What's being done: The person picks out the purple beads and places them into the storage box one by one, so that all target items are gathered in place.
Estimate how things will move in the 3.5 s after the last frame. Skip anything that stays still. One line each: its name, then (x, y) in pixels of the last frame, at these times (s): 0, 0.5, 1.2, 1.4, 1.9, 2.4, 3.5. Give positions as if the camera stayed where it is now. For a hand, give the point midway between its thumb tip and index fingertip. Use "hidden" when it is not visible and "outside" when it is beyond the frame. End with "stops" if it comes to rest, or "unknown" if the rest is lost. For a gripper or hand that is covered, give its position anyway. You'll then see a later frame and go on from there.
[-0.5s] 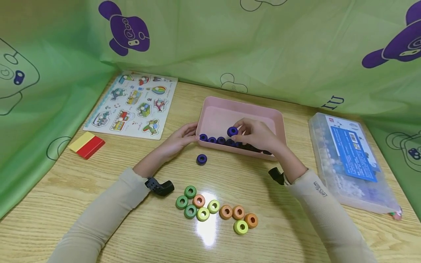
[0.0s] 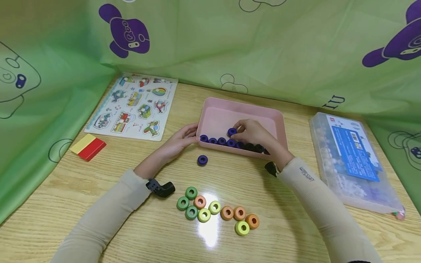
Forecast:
purple ring bead: (203, 160) (203, 160) (203, 160) (203, 160) (201, 164) (232, 159) (245, 139)
right hand: (236, 133) (236, 134) (216, 156) (210, 161) (205, 166) (235, 162) (253, 139)

